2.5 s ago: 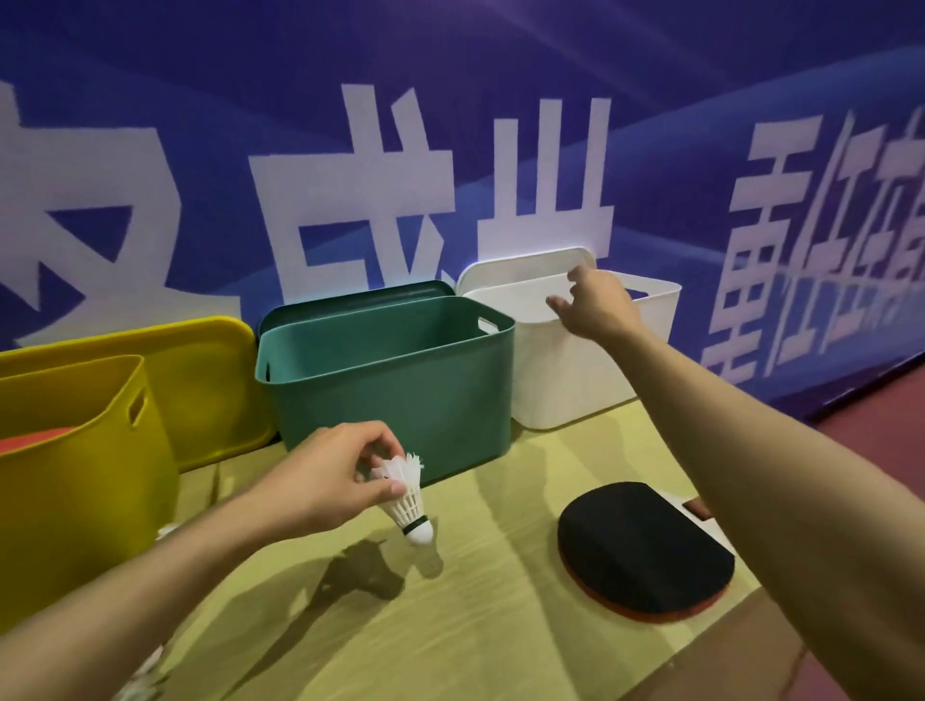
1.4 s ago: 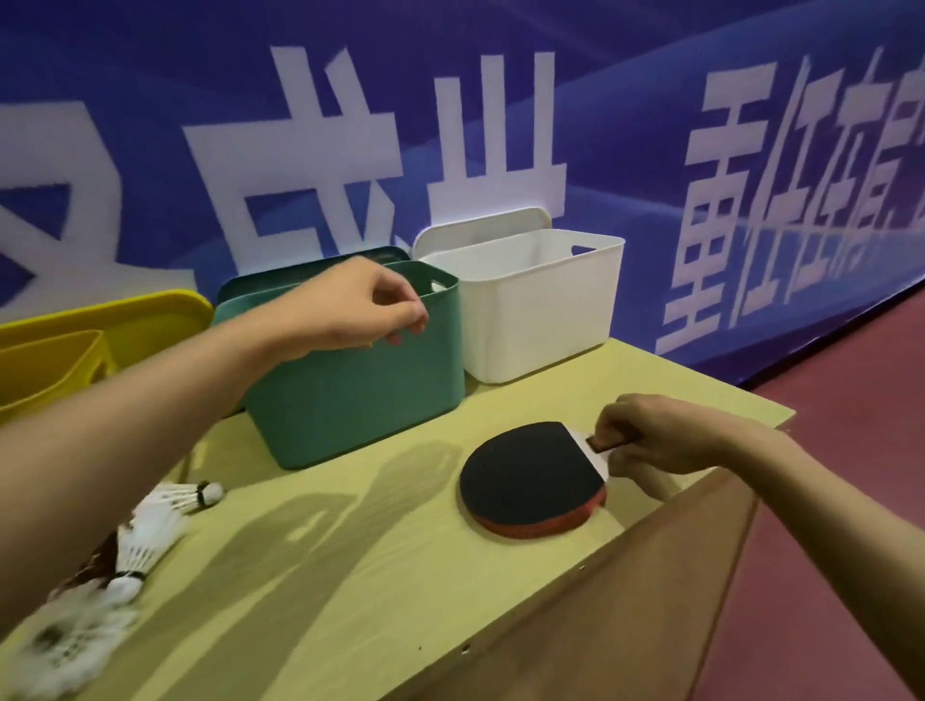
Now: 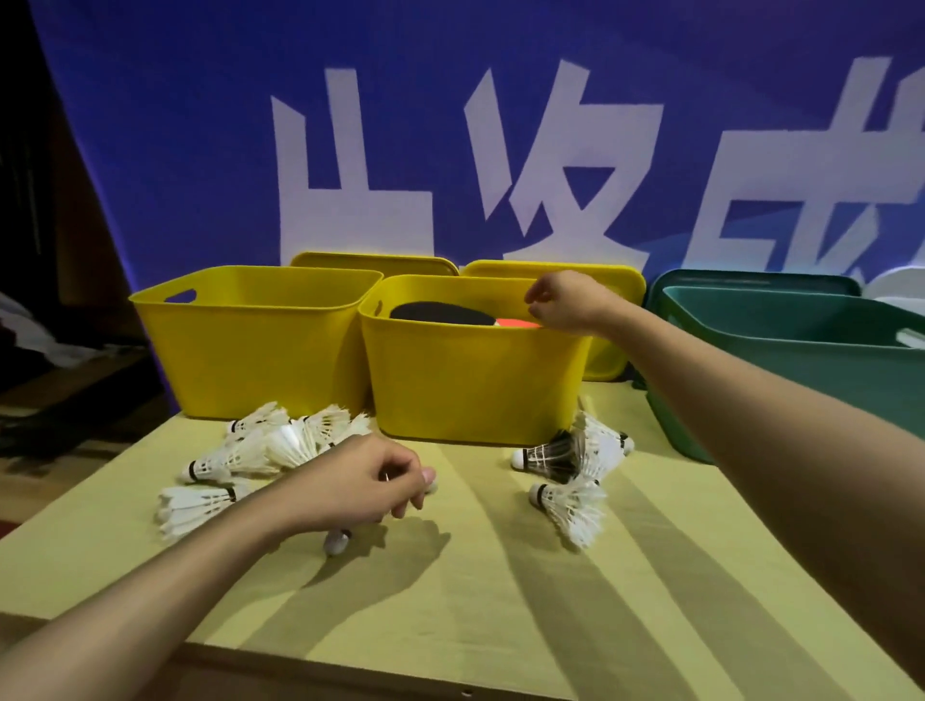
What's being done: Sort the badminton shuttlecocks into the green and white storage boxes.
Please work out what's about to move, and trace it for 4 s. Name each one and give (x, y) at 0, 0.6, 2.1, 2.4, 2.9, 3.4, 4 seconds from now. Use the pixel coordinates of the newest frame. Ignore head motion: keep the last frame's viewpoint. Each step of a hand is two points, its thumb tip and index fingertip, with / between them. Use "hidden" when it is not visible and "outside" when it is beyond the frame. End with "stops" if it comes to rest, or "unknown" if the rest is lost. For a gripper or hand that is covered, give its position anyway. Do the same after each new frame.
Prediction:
white shuttlecock: (571, 509) (574, 509) outside hidden hidden hidden hidden
white shuttlecock: (616, 444) (616, 444) (616, 444) (616, 444) (616, 444) (613, 456) outside
black shuttlecock: (548, 458) (548, 458) (548, 458) (548, 458) (548, 458) (543, 460) (697, 443)
left hand: (435, 465)/(419, 504) (552, 519)/(574, 494) outside outside (616, 415)/(612, 411) (547, 459)/(547, 424) (755, 471)/(732, 435)
right hand: (533, 305)/(528, 300) (610, 448)/(620, 434) outside outside (684, 451)/(665, 408) (626, 477)/(623, 446) outside

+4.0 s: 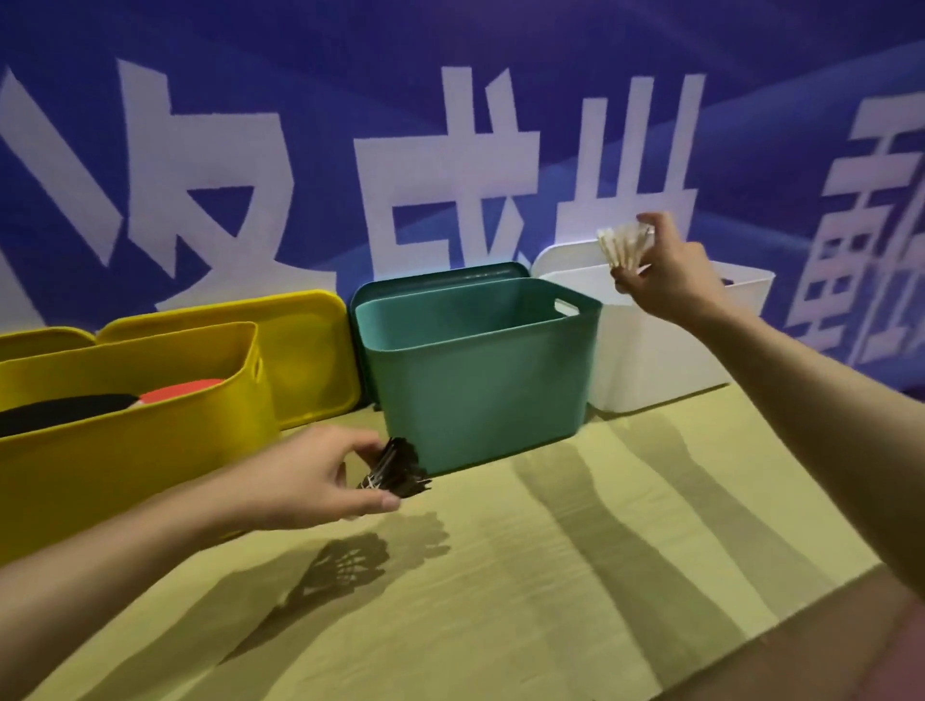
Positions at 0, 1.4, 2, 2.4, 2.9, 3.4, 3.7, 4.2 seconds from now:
white shuttlecock: outside outside (32, 667) (378, 527) (675, 322) hidden hidden hidden
white shuttlecock: outside outside outside (137, 588) (514, 411) (636, 265) (674, 281) hidden
left hand: (405, 502)/(401, 459) outside outside (155, 635)/(131, 625) (539, 444)/(518, 433) (669, 279)/(627, 295) (664, 241)/(625, 266) (376, 459)/(374, 477)
right hand: (609, 274)/(639, 217) (184, 600)/(164, 583) (37, 697)/(47, 638) (374, 575)/(383, 516) (667, 348)/(667, 330) (727, 330)/(722, 335) (762, 357)/(751, 363) (479, 405)/(476, 411)

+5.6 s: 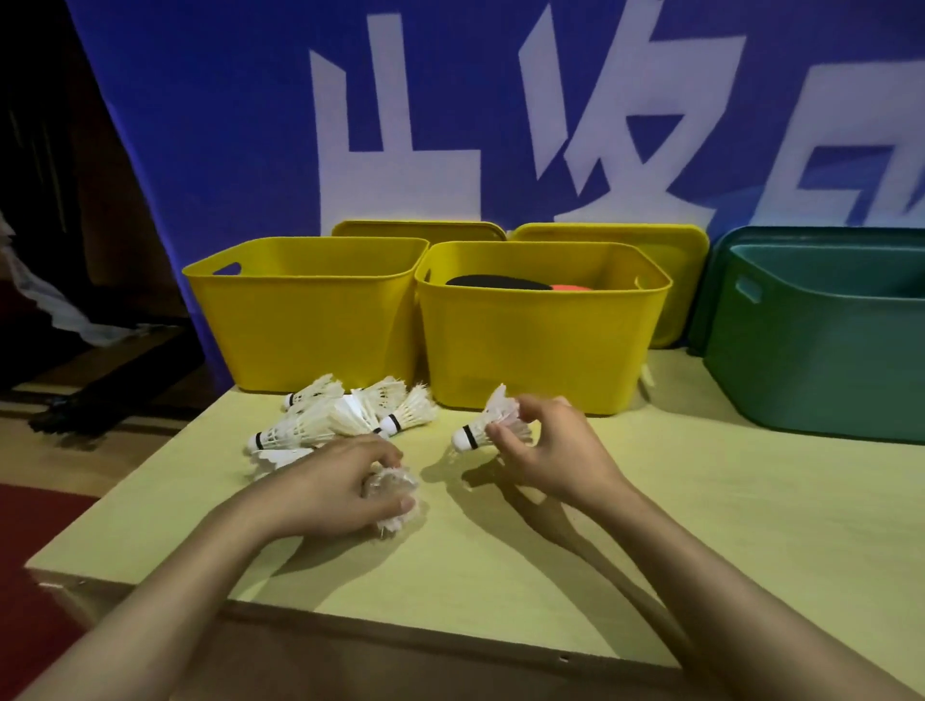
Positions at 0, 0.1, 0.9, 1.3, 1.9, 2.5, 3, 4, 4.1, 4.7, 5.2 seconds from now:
white shuttlecock: (491, 421) (571, 419) outside hidden hidden hidden hidden hidden hidden hidden hidden
white shuttlecock: (390, 496) (442, 477) outside outside hidden hidden hidden hidden hidden hidden hidden
white shuttlecock: (410, 412) (410, 412) hidden hidden hidden (412, 409) (423, 416) outside outside hidden hidden
white shuttlecock: (282, 461) (282, 461) (282, 461) (282, 461) (282, 461) (282, 461) (308, 464) (885, 448) outside outside hidden
left hand: (417, 499)/(410, 466) (469, 508)/(462, 464) outside outside (784, 404)/(765, 417) (266, 506)/(245, 455) (337, 493)/(302, 424) (912, 461)/(860, 460) outside outside outside
right hand: (489, 421)/(496, 415) (558, 419)/(559, 411) outside outside (888, 411)/(869, 407) (410, 430)/(422, 383) (419, 414)/(428, 386) outside outside outside outside

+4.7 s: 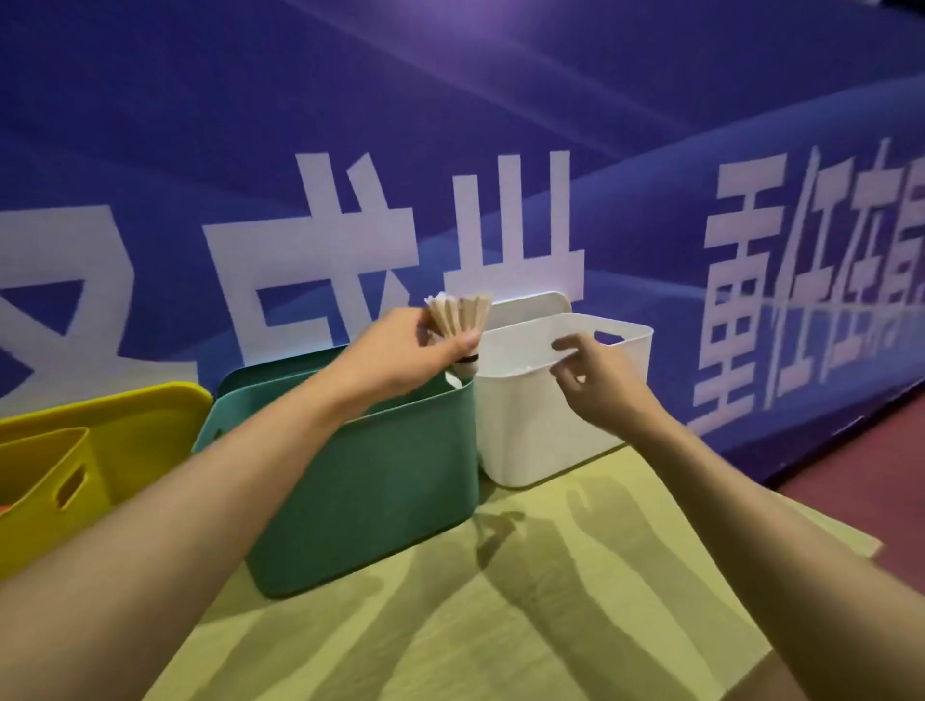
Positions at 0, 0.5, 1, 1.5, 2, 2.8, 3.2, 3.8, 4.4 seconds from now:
white shuttlecock: outside outside outside outside outside outside (474, 344) hidden hidden
white shuttlecock: hidden hidden hidden hidden hidden outside (137, 542) (505, 297) hidden
left hand: (485, 329)/(472, 333) (389, 449)/(376, 472) outside outside outside outside (240, 533)/(231, 544) (505, 292)/(482, 321) outside
right hand: (557, 367)/(556, 345) (490, 466)/(474, 462) outside outside outside outside/(134, 686) (468, 372)/(475, 367) (577, 485)/(567, 482) (252, 614)/(247, 605)

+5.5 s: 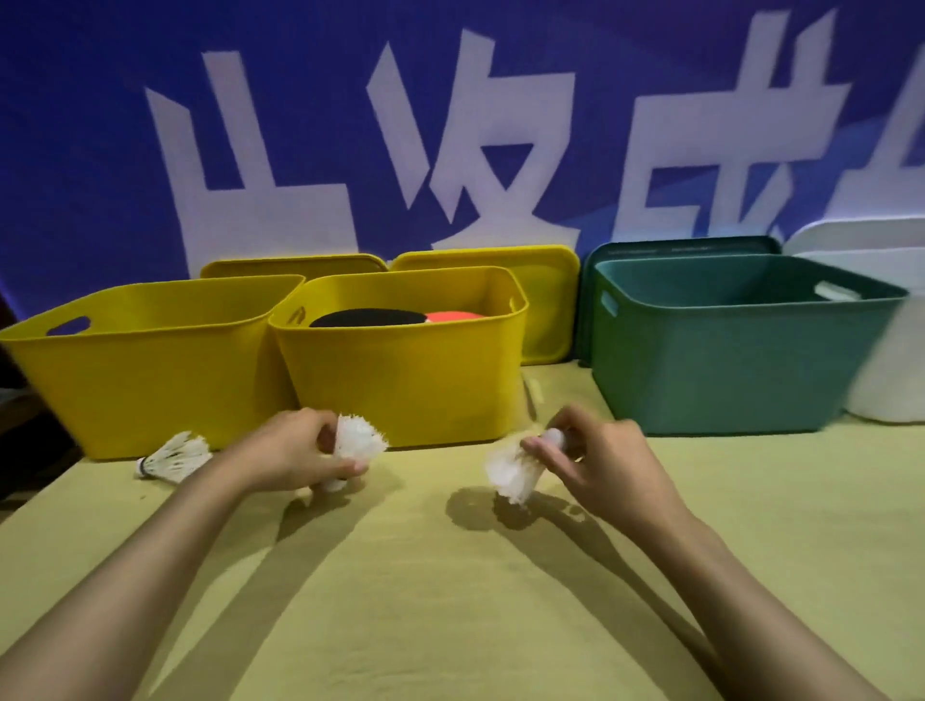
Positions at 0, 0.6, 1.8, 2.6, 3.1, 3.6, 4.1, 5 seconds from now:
white shuttlecock: (520, 465) outside hidden hidden hidden hidden hidden hidden
white shuttlecock: (354, 445) (799, 373) hidden hidden hidden hidden hidden hidden
white shuttlecock: (175, 460) (175, 460) (175, 460) (256, 439) (604, 468) outside hidden hidden
left hand: (365, 472)/(341, 454) (842, 405)/(811, 388) (362, 442)/(369, 440) (258, 472)/(247, 469) (570, 545)/(575, 494) (715, 535)/(723, 489) (719, 520)/(723, 484) (503, 527)/(518, 529)
right hand: (528, 442)/(542, 435) outside (543, 465)/(544, 467) (419, 496)/(422, 496) (616, 479)/(613, 485) outside outside (671, 479)/(650, 484)

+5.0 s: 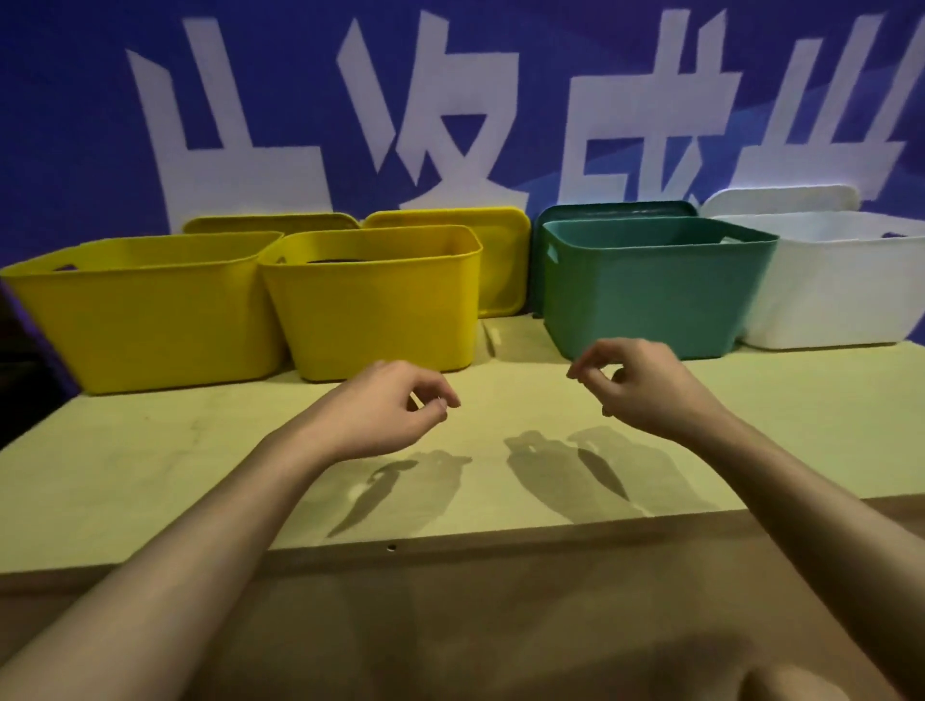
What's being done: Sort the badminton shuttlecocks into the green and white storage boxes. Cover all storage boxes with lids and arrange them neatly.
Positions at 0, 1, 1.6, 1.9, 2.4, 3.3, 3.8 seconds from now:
yellow box lid: (270, 223) (270, 223) (270, 223) (280, 254) (285, 262) (184, 250) (185, 288)
left hand: (452, 398)/(464, 403) (115, 200)/(137, 202) (39, 133)/(61, 143) (53, 183)/(72, 184) (36, 187)/(61, 188) (39, 211)/(52, 234) (38, 265)/(38, 262)
right hand: (579, 364)/(565, 371) (260, 204)/(259, 200) (262, 183)/(268, 182) (257, 210)/(267, 210) (280, 219)/(273, 210) (122, 198)/(122, 188) (181, 219)/(211, 224)

